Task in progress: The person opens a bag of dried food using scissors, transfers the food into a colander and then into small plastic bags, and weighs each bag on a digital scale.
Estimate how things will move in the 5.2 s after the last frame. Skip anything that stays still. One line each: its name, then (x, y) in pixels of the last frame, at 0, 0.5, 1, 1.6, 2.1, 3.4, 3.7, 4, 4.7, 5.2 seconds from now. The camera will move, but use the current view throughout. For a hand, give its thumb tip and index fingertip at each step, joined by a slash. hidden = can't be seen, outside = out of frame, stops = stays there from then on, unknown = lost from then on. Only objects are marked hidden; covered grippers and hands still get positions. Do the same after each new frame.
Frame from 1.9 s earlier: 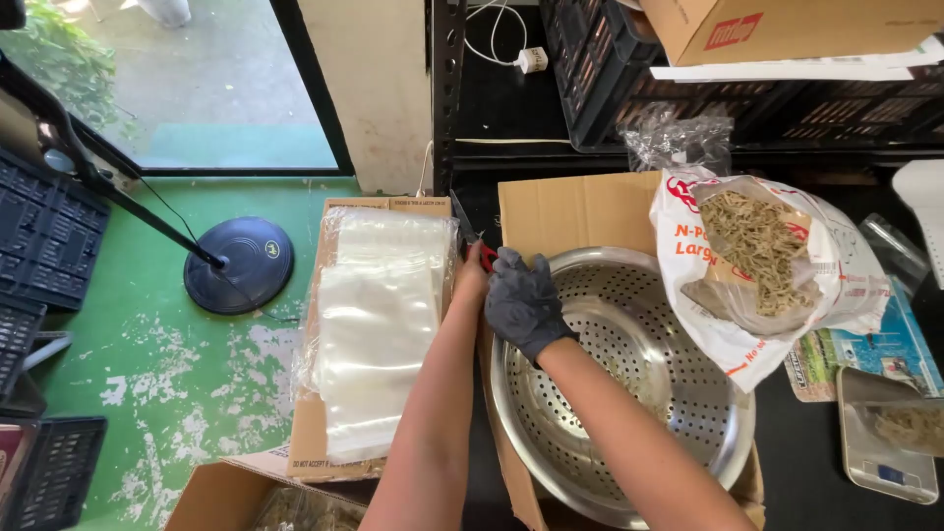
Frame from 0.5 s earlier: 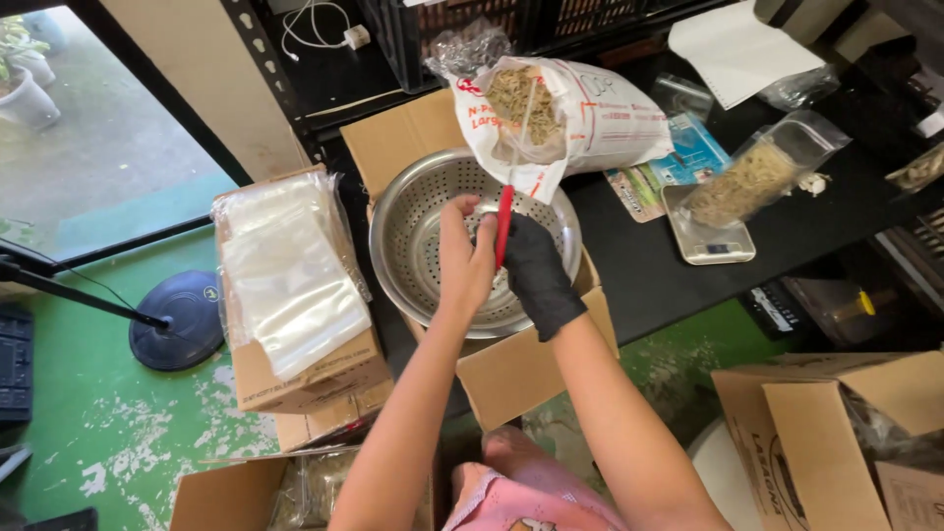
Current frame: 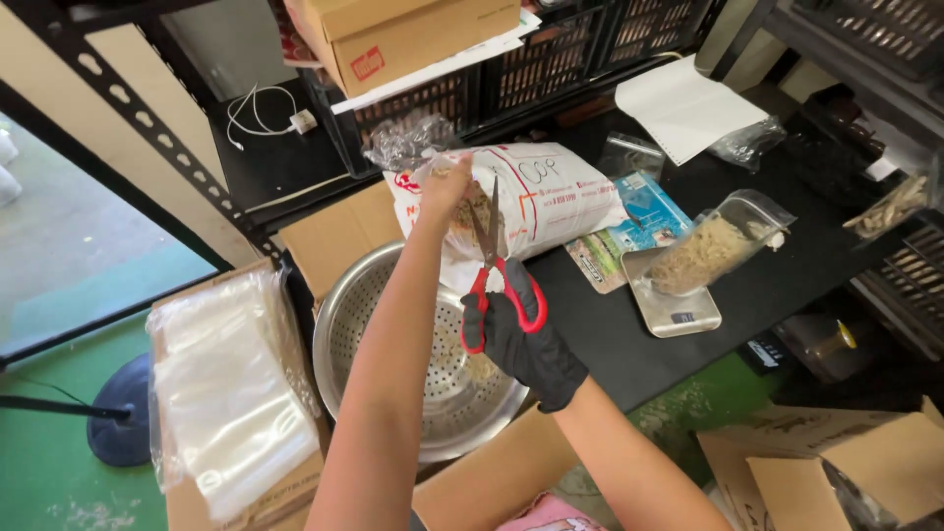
red-handled scissors: (494, 265) (491, 233) (476, 221) (474, 243) (485, 221) (501, 223) (554, 259) (551, 277) (505, 304) (496, 287)
left hand: (479, 156)/(457, 178) (494, 165)/(482, 178) (486, 165)/(481, 181) (495, 139)/(495, 157) (495, 141)/(496, 159) (485, 132)/(491, 151) (496, 159)/(499, 153) (511, 259)/(502, 240) (503, 264)/(500, 262) (506, 262)/(502, 258)
right hand: (518, 271)/(470, 288) (518, 236)/(460, 252) (495, 217)/(458, 226) (500, 242)/(453, 262) (508, 220)/(459, 230) (518, 224)/(500, 243) (570, 262)/(523, 275) (575, 280)/(518, 291) (477, 317)/(486, 315) (500, 294)/(479, 289)

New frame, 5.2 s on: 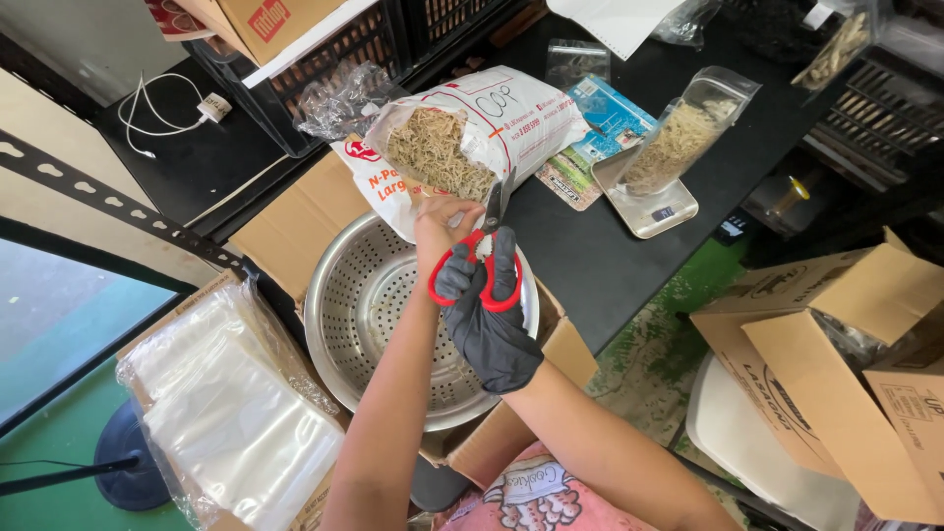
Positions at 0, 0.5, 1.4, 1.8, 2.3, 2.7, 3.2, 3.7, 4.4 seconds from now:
red-handled scissors: (485, 240) (507, 245) (501, 239) (505, 243) (495, 218) (489, 202) (491, 184) (496, 169) (528, 157)
left hand: (485, 210)/(480, 207) (475, 190)/(472, 184) (491, 151)/(499, 154) (489, 156)/(496, 154) (495, 142)/(506, 139) (494, 149)/(502, 148) (488, 147)/(492, 141) (473, 139)/(479, 134) (467, 111)/(476, 115)
right hand: (492, 247)/(469, 248) (548, 253)/(495, 266) (533, 241)/(481, 254) (498, 254)/(490, 260) (520, 241)/(476, 232) (502, 217)/(466, 210) (507, 181)/(471, 184) (509, 171)/(473, 175) (543, 149)/(527, 165)

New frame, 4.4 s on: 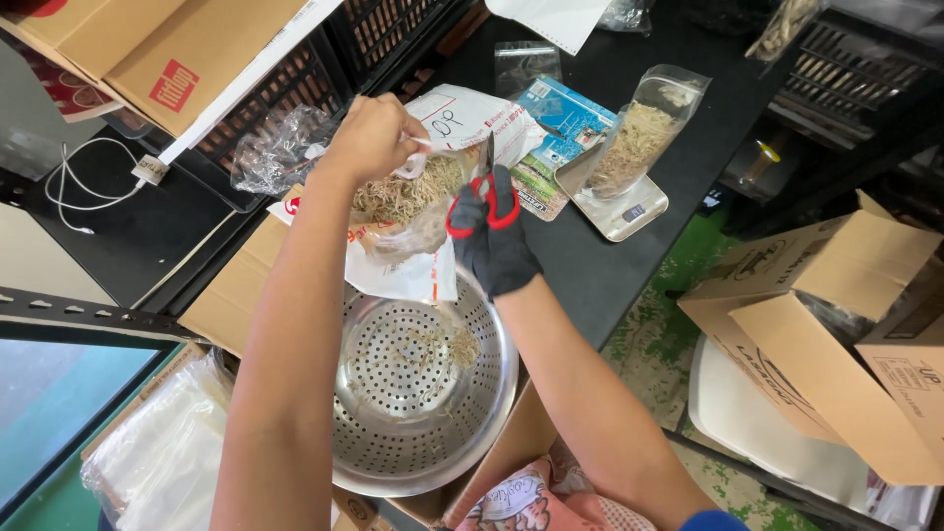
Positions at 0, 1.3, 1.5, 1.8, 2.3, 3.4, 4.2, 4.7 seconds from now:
red-handled scissors: (487, 184) (469, 183) (467, 180) (501, 197) (507, 206) (508, 181) (505, 180) (490, 182)
white plastic bag with red print: (420, 180) (422, 178) (421, 179) (421, 179) (420, 180) (426, 162) (429, 158) (425, 168)
left hand: (415, 145)/(426, 147) (423, 141)/(425, 138) (423, 141)/(426, 137) (408, 118)/(405, 114) (413, 193)/(394, 172) (407, 64)/(401, 73) (426, 63)/(415, 64) (419, 101)/(419, 101)
right hand: (501, 174)/(487, 192) (486, 176)/(456, 190) (483, 171)/(454, 187) (522, 184)/(495, 213) (537, 181)/(519, 224) (528, 164)/(519, 215) (525, 163)/(510, 215) (510, 167)/(491, 202)

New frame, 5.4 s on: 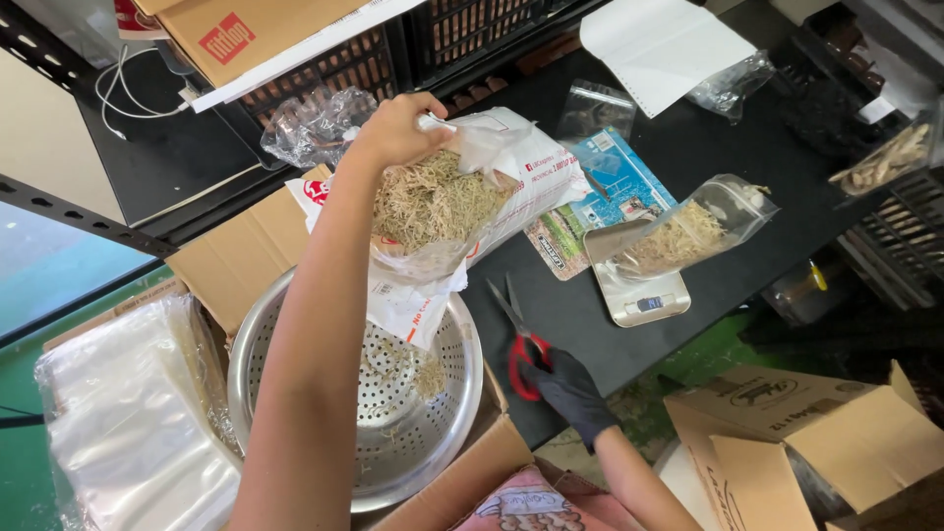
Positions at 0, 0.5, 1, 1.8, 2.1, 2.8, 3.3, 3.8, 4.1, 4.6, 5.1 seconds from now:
red-handled scissors: (524, 338) (510, 309) stops
white plastic bag with red print: (445, 204) (440, 201) (435, 193) (447, 186) (449, 182) (445, 188) (442, 205) (431, 196) (429, 200) stops
left hand: (449, 133)/(444, 123) (449, 150)/(447, 141) (441, 140)/(435, 136) (454, 179)/(456, 181) (435, 191)/(451, 188) (406, 124)/(418, 113) (371, 122)/(398, 125) (423, 273)/(411, 257) (409, 298)/(404, 298) (386, 304)/(396, 294) (395, 294)/(377, 279)
right hand: (521, 361)/(529, 374) (444, 157)/(479, 123) (497, 107)/(501, 110) (523, 100)/(546, 96) (524, 83)/(547, 83) (464, 123)/(490, 70) (475, 131)/(489, 120) (378, 239)/(354, 158) (392, 246)/(364, 178) (387, 279)/(366, 187) (400, 277)/(374, 202)

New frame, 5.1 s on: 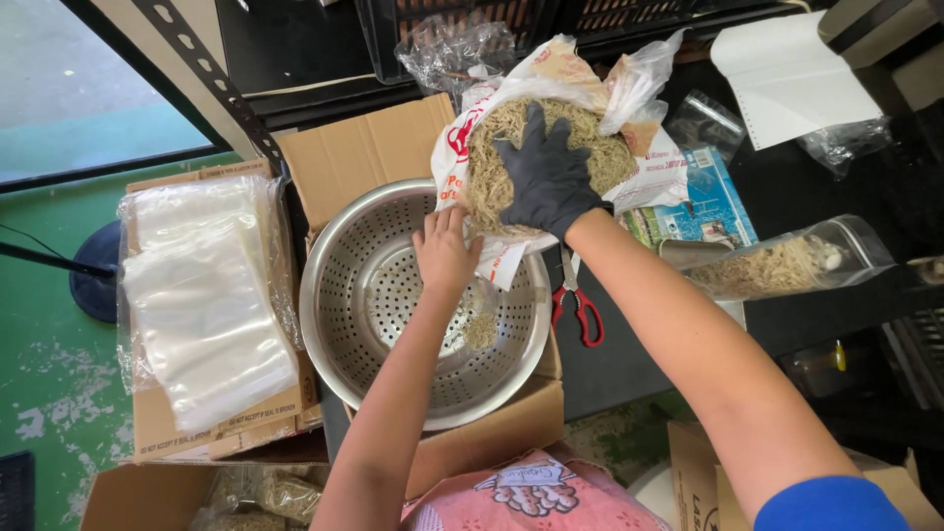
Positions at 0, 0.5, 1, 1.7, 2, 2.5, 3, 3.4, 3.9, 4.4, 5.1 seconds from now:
clump of dried food strands: (540, 162) (540, 162) (540, 162) (540, 162) (545, 167) (431, 240) (540, 174) (540, 164) (527, 159) stops
left hand: (477, 239)/(465, 219) (478, 255)/(460, 220) (482, 267)/(459, 221) (539, 269)/(537, 265) (544, 268)/(541, 263) (388, 266)/(395, 251) (467, 238)/(466, 208) (486, 230)/(463, 175) stops
right hand: (503, 221)/(500, 140) (500, 219)/(495, 133) (486, 205)/(490, 140) (523, 221)/(532, 139) (530, 198)/(527, 149) (435, 276)/(423, 227) (490, 221)/(486, 112) (508, 212)/(478, 124) (507, 208)/(486, 143) (509, 196)/(500, 159) (511, 196)/(507, 162)

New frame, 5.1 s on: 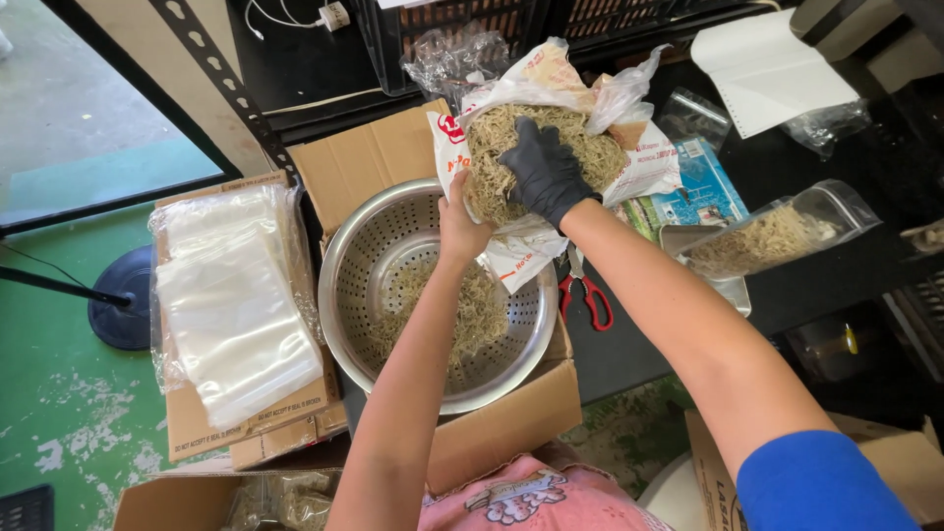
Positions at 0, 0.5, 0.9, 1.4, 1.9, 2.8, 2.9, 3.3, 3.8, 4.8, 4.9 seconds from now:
clump of dried food strands: (524, 162) (518, 159) (509, 159) (466, 212) (443, 314) (501, 158) (501, 158) (434, 243) (449, 315) stops
left hand: (493, 222)/(465, 171) (492, 219)/(465, 170) (493, 221)/(466, 167) (435, 256)/(434, 206) (413, 277)/(422, 251) (485, 218)/(475, 231) (483, 214)/(470, 229) (409, 256)/(409, 257) (431, 244)/(434, 238) (454, 193)/(451, 172) (453, 194)/(450, 173)
right hand: (516, 194)/(510, 162) (515, 190)/(513, 160) (526, 191)/(524, 148) (468, 233)/(472, 181) (453, 255)/(443, 201) (531, 171)/(508, 139) (526, 171)/(506, 133) (426, 259)/(427, 217) (480, 198)/(473, 146) (491, 197)/(470, 141) (497, 194)/(471, 150)

